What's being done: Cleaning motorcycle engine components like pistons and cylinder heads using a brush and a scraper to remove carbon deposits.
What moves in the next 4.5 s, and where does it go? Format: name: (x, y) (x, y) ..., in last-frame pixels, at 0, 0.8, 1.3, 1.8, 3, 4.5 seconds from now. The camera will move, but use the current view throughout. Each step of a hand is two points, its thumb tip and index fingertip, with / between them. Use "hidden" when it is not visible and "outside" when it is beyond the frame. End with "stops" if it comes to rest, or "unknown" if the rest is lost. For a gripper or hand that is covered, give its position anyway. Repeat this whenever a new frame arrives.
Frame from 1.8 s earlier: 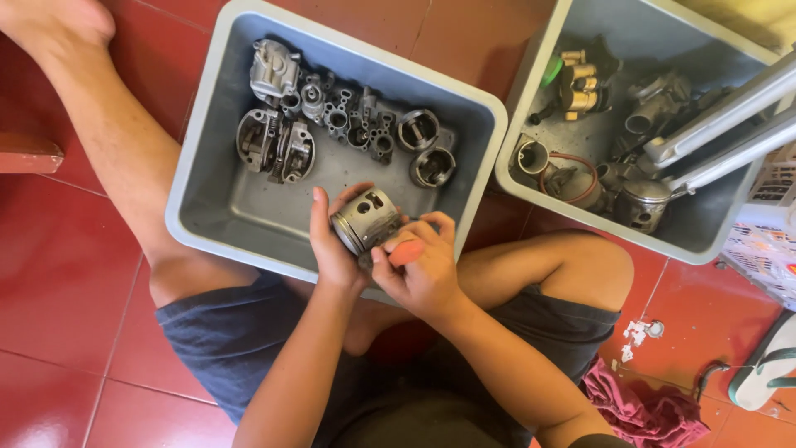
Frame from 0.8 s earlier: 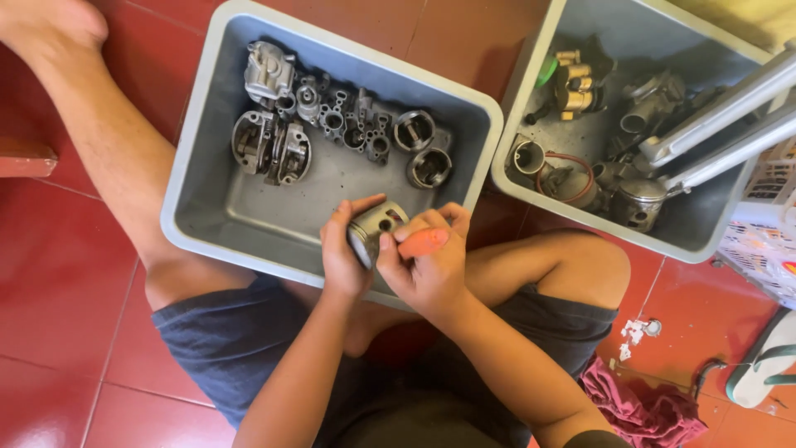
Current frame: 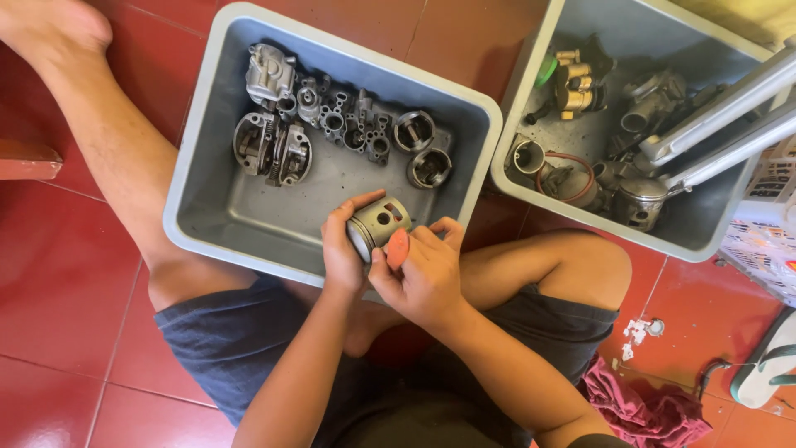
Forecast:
metal piston: (378, 227) (367, 237) (359, 226) (362, 228) (377, 228) (370, 222)
orange-handled brush: (397, 250) (404, 219) (446, 213) (472, 201) (411, 217) (421, 207)
left hand: (350, 204)/(379, 190) (360, 209)/(389, 195) (320, 201)/(368, 187) (308, 193)/(371, 199) (334, 190)/(388, 197) (385, 237)/(372, 185)
right hand: (378, 246)/(388, 263) (373, 210)/(386, 227) (419, 217)/(420, 225) (441, 207)/(438, 207) (382, 226)/(399, 227) (401, 208)/(412, 201)

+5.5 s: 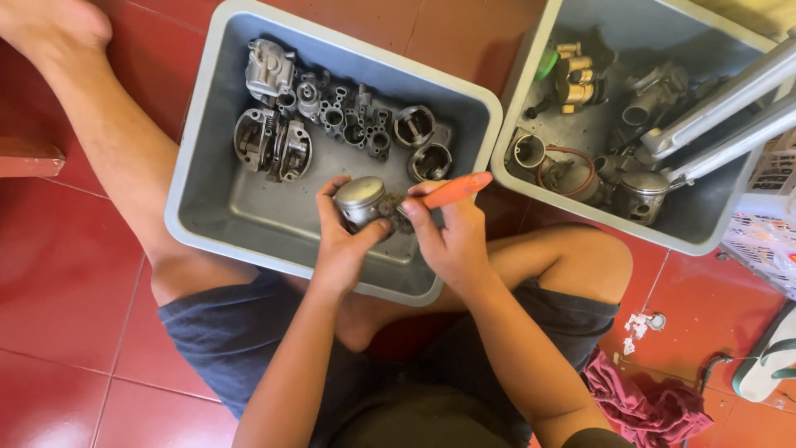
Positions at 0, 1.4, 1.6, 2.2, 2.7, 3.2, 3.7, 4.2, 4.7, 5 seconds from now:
metal piston: (363, 204) (370, 208) (374, 210) (374, 216) (366, 217) (371, 217) (370, 226) (357, 223) (368, 223) (370, 219)
orange-handled brush: (433, 199) (419, 201) (430, 182) (450, 169) (458, 168) (417, 196) (432, 177) (452, 174) (401, 264) (388, 274)
left hand: (389, 226)/(347, 182) (398, 235)/(362, 180) (400, 233)/(366, 183) (390, 239)/(375, 187) (369, 233)/(359, 187) (377, 243)/(373, 189) (361, 246)/(371, 189) (325, 214)/(368, 194) (342, 202)/(360, 187) (352, 205)/(365, 188)
right hand: (409, 205)/(412, 196) (386, 216)/(397, 210) (398, 199)/(406, 193) (420, 177)/(432, 177) (434, 177)/(435, 177) (389, 208)/(395, 203) (400, 197)/(402, 190) (424, 182)/(423, 183) (362, 257)/(380, 253) (357, 261)/(372, 253)

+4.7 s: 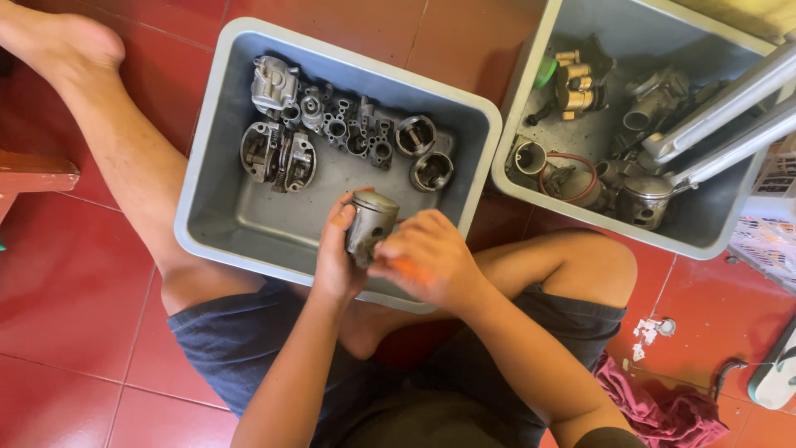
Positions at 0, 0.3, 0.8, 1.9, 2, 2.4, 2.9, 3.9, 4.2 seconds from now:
orange-handled brush: (402, 266) (388, 276) (426, 229) (443, 219) (425, 256) (431, 243) (425, 257) (414, 276) (403, 292)
left hand: (345, 206)/(363, 192) (354, 209)/(368, 193) (354, 204)/(369, 190) (334, 197)/(357, 199) (332, 197)/(351, 200) (339, 196)/(370, 206) (340, 196)/(360, 210) (334, 194)/(370, 203) (326, 196)/(372, 207)
right hand: (363, 260)/(381, 255) (358, 263)/(372, 256) (391, 227)/(411, 217) (405, 211)/(427, 203) (388, 247)/(408, 234) (395, 235)/(414, 224) (390, 241)/(406, 223) (372, 255)/(386, 247) (362, 268)/(376, 261)

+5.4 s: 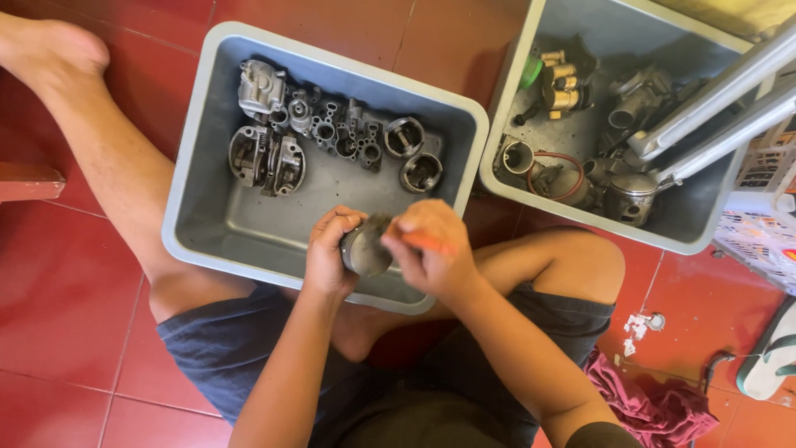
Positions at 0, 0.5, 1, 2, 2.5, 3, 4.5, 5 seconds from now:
metal piston: (366, 248) (357, 249) (334, 250) (360, 233) (355, 231) (356, 229) (363, 233) (366, 230)
orange-handled brush: (413, 239) (387, 313) (399, 306) (398, 236) (404, 214) (409, 206) (417, 199) (419, 200)
left hand: (353, 216)/(357, 223) (344, 217)/(361, 224) (320, 219)/(336, 222) (347, 218)/(353, 217) (341, 215)/(346, 220) (340, 216)/(343, 222) (352, 218)/(355, 225) (351, 215)/(355, 218)
right hand: (381, 239)/(401, 229) (347, 305)/(364, 287) (359, 303)/(372, 282) (377, 244)/(403, 252) (384, 226)/(401, 243) (384, 218)/(395, 230) (395, 199)/(397, 211) (395, 203)/(396, 216)

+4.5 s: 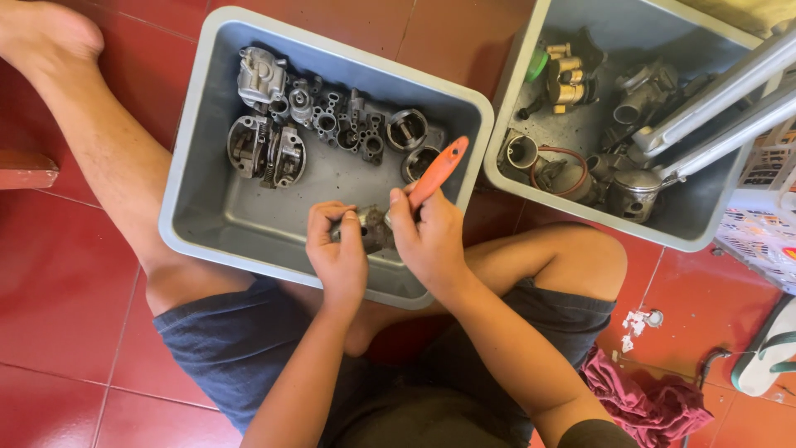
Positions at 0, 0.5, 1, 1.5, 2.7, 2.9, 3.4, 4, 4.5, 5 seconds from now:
metal piston: (363, 228) (366, 225) (351, 229) (364, 218) (352, 215) (370, 222) (356, 221) (331, 210) (358, 221) (356, 229)
orange-handled brush: (419, 194) (420, 196) (430, 188) (421, 189) (420, 190) (416, 186) (409, 189) (384, 232) (388, 253) (390, 269)
left hand: (352, 213)/(355, 219) (351, 210)/(355, 213) (326, 206)/(338, 207) (353, 204)/(357, 205) (318, 198)/(329, 205) (352, 200)/(357, 206) (347, 221)/(345, 198) (293, 199)/(304, 182) (334, 200)/(336, 176) (291, 213)/(348, 191)
right hand: (396, 194)/(398, 206) (396, 198)/(397, 211) (405, 193)/(403, 202) (394, 194)/(395, 207) (397, 201)/(398, 211) (390, 192)/(391, 199) (394, 195)/(381, 183) (383, 252)/(387, 255) (363, 258)/(368, 239) (358, 254)/(366, 245)

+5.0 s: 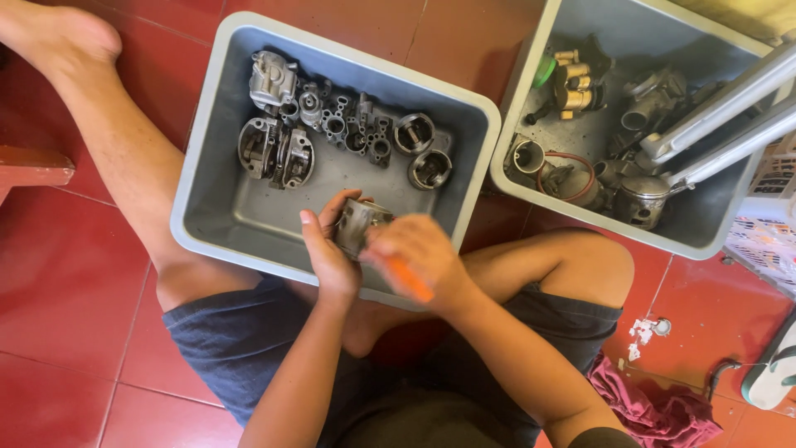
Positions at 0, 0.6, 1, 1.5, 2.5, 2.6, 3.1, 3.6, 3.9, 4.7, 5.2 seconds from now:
metal piston: (362, 229) (358, 226) (359, 228) (375, 215) (362, 220) (364, 217) (375, 216) (375, 210) (373, 209) (362, 209) (373, 231)
orange-handled brush: (396, 268) (378, 302) (416, 276) (407, 273) (392, 292) (386, 299) (427, 251) (428, 236) (411, 263) (439, 234) (443, 229)
left hand: (299, 212)/(354, 191) (297, 203)/(354, 188) (308, 196)/(372, 188) (354, 190)/(380, 180) (344, 195)/(370, 203) (339, 192)/(374, 201) (346, 189)/(382, 187) (340, 182)/(380, 195) (342, 189)/(375, 194) (325, 192)/(361, 191) (345, 198)/(363, 201)
right hand: (364, 252)/(371, 243) (352, 281)/(353, 275) (369, 249)/(376, 251) (377, 249)/(376, 243) (360, 265)/(363, 260) (355, 270)/(360, 267) (390, 227)/(395, 218) (397, 213)/(403, 207) (374, 237)/(377, 235) (401, 216)/(410, 206) (393, 231)/(413, 211)

